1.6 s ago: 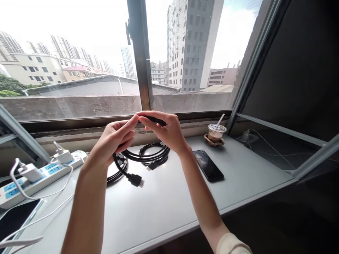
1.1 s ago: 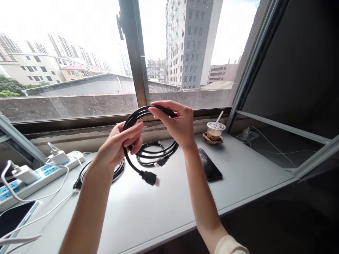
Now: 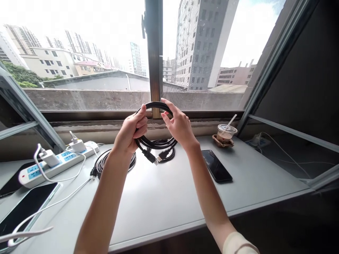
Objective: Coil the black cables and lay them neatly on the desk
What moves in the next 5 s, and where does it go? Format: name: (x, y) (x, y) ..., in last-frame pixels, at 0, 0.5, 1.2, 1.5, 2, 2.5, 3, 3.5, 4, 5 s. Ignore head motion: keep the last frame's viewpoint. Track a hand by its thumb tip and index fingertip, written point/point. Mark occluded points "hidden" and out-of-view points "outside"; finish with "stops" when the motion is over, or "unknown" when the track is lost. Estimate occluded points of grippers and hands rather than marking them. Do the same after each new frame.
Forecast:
black HDMI cable: (156, 127) (159, 136) (161, 150) stops
black HDMI cable: (115, 162) (115, 162) (115, 162) (115, 162) (115, 162) (115, 162) (115, 162) (115, 163) (114, 159) (110, 142)
left hand: (146, 106)/(140, 121) (153, 127)/(152, 133) (153, 147)/(150, 140) (153, 142)/(150, 138) (127, 151)/(119, 156) (119, 159)/(112, 164) (137, 158)/(126, 161) (134, 152)/(122, 161) unknown
right hand: (164, 114)/(163, 100) (168, 135)/(167, 135) (168, 144)/(171, 143) (170, 138)/(173, 136) (180, 119)/(180, 118) (195, 112)/(194, 112) (192, 113)/(191, 112) (192, 112)/(192, 112) (186, 114)/(186, 114) (138, 178)/(145, 168)

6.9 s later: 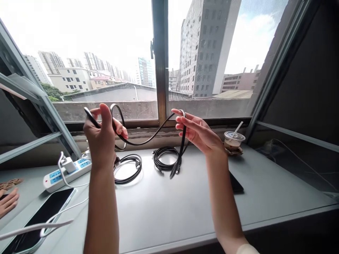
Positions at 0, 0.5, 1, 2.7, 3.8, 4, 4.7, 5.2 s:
black HDMI cable: (146, 140) (153, 132) (174, 141) (171, 132) (175, 127) (175, 134) (175, 141) (175, 121)
left hand: (107, 102)/(107, 115) (112, 107)/(129, 135) (182, 146)/(171, 164) unknown
right hand: (180, 119)/(174, 110) (183, 115)/(171, 110) (170, 126)/(167, 120) (171, 121)/(158, 112) (189, 113)/(186, 106) (189, 113)/(187, 106) (186, 124)/(187, 119) (188, 117)/(188, 107)

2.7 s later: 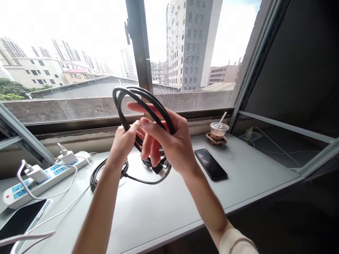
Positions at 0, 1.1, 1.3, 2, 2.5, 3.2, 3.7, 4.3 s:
black HDMI cable: (144, 128) (154, 123) (156, 129) (158, 134) (157, 115) (145, 132) (137, 128) (138, 132)
right hand: (139, 115)/(127, 105) (169, 105)/(167, 98) (169, 106)/(167, 99) (160, 118)/(160, 111) (168, 110)/(168, 99) (149, 119)/(154, 104) (148, 121)/(155, 125) (147, 120)/(155, 132)

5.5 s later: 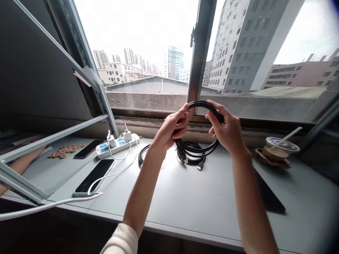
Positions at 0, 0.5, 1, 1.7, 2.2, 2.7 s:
black HDMI cable: (198, 130) (192, 144) (192, 151) stops
left hand: (189, 106)/(188, 118) (184, 141)/(182, 137) (181, 141)/(178, 140) (168, 154)/(162, 156) (172, 148)/(164, 155) (172, 149)/(167, 150)
right hand: (208, 114)/(207, 103) (199, 139)/(200, 136) (200, 142)/(199, 144) (209, 140)/(203, 144) (207, 139)/(204, 143) (211, 137)/(203, 142)

